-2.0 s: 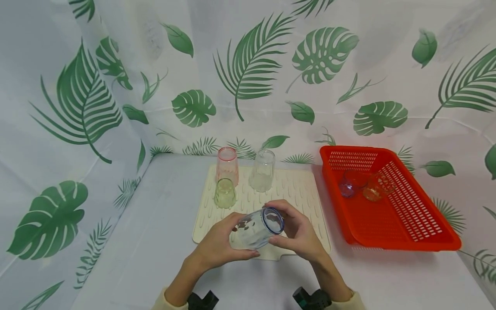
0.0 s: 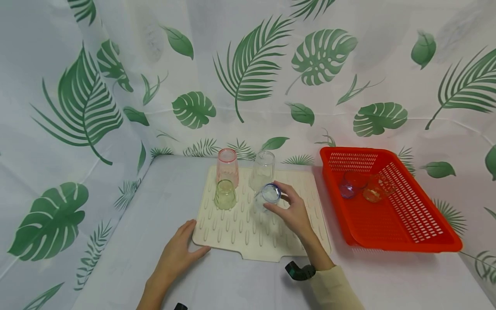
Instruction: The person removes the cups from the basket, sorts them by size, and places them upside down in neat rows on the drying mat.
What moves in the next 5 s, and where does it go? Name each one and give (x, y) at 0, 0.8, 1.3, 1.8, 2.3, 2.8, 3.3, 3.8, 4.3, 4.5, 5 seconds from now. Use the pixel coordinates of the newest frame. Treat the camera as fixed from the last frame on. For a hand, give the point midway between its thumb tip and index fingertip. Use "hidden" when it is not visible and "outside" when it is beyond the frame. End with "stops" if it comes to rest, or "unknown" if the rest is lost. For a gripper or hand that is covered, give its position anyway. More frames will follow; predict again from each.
right hand: (277, 193) (272, 193) (271, 192) (271, 191) (272, 189) (280, 180) (299, 167) (327, 156) (350, 155) (358, 157) (369, 162)

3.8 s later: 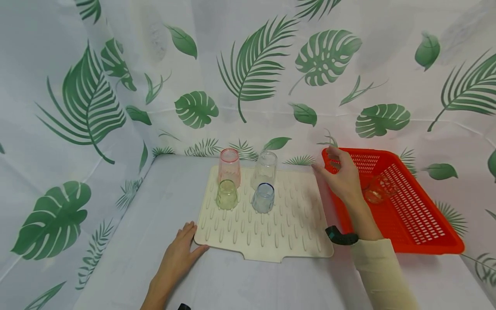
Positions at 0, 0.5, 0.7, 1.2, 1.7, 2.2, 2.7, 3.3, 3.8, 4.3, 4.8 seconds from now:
right hand: (329, 156) (352, 156) (360, 158) (372, 163) (371, 170) (365, 177) (366, 178) (364, 185) (363, 185) (361, 186) (363, 181)

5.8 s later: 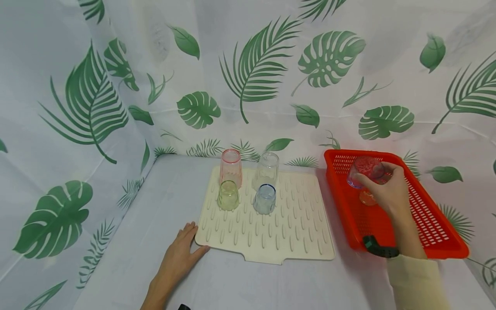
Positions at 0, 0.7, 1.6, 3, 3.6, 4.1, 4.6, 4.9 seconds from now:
wide blue translucent cup: (364, 173) (352, 175) (321, 192) (291, 206) (277, 215) (268, 225) (265, 230) (264, 231)
right hand: (377, 168) (366, 168) (331, 191) (299, 205) (287, 214) (277, 223) (274, 227) (274, 229)

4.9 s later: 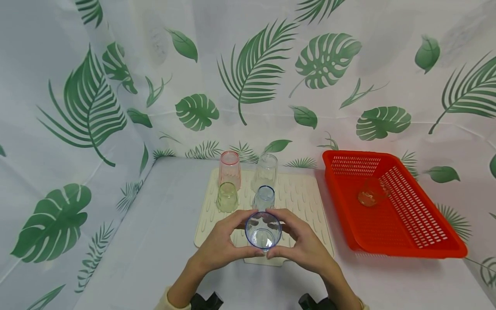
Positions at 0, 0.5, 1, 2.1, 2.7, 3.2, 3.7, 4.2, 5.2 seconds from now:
wide blue translucent cup: (263, 232) (261, 233) (258, 230) (261, 229) (261, 230) (262, 228) (259, 224) (248, 219) (226, 221)
left hand: (270, 230) (271, 232) (267, 229) (258, 233) (256, 236) (234, 233) (214, 234) (211, 236) (210, 237)
right hand: (273, 230) (271, 231) (264, 237) (281, 224) (280, 223) (280, 222) (274, 216) (260, 211) (235, 215)

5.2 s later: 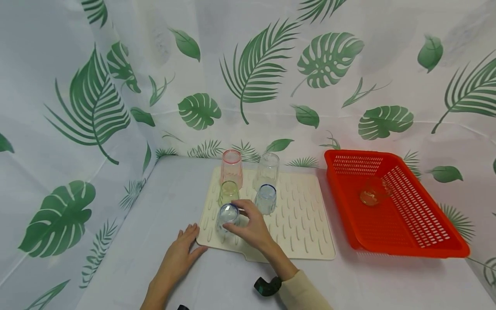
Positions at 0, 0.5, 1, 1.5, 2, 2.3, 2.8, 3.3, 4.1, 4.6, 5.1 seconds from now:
right hand: (237, 213) (233, 213) (234, 210) (235, 211) (239, 207) (244, 202) (256, 194) (273, 186) (313, 173) (343, 163) (367, 158)

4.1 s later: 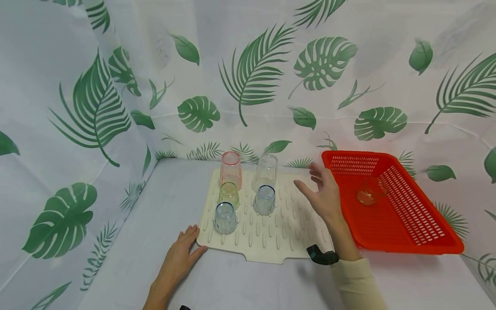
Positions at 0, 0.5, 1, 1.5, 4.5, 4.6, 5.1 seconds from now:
yellowish translucent cup: (371, 192) (371, 192) (371, 192) (371, 192) hidden (370, 190) (370, 176)
right hand: (311, 173) (339, 163) (362, 158) (374, 161) unknown

